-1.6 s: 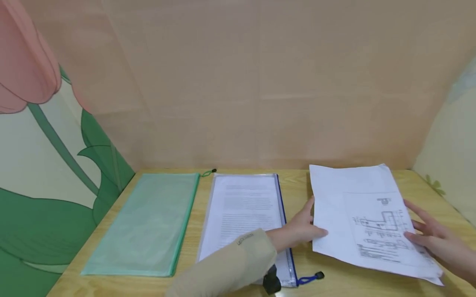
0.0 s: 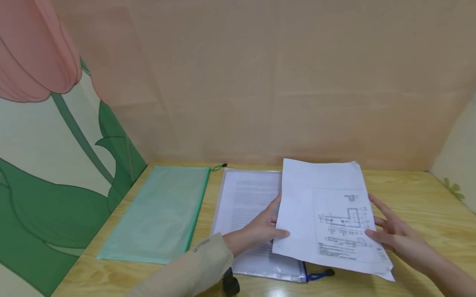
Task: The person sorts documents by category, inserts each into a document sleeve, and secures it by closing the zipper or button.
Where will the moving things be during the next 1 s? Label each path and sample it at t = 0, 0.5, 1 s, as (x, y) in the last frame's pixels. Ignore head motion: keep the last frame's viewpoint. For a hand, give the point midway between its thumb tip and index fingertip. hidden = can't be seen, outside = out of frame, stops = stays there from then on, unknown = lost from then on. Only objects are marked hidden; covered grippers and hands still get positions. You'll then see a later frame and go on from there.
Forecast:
white sheets with technical drawing: (327, 214) (313, 214) (297, 215)
left hand: (295, 213) (281, 215) (267, 215)
right hand: (377, 212) (362, 212) (347, 212)

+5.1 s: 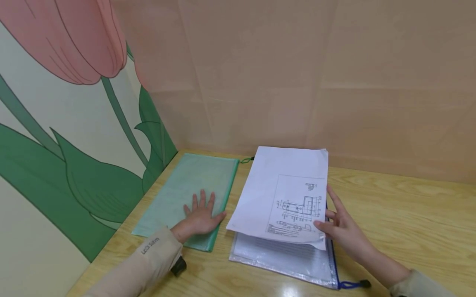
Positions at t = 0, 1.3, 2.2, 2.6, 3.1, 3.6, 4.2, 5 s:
white sheets with technical drawing: (285, 195) (281, 195) (266, 185) (257, 191) (252, 196) (248, 194) (236, 192) (218, 193)
right hand: (331, 202) (326, 202) (310, 196) (298, 199) (293, 203) (289, 198) (276, 195) (255, 194)

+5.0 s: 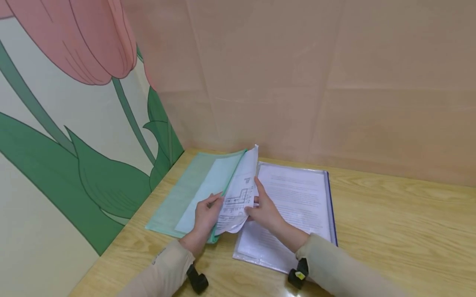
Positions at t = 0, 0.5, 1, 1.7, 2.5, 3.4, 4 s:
white sheets with technical drawing: (223, 192) (217, 194) (214, 194) (203, 194) stops
left hand: (232, 196) (231, 195) (229, 196) (231, 196) (232, 196) (237, 197) (245, 173)
right hand: (260, 194) (254, 191) (254, 192) (244, 192) (243, 192) (259, 189) (268, 175)

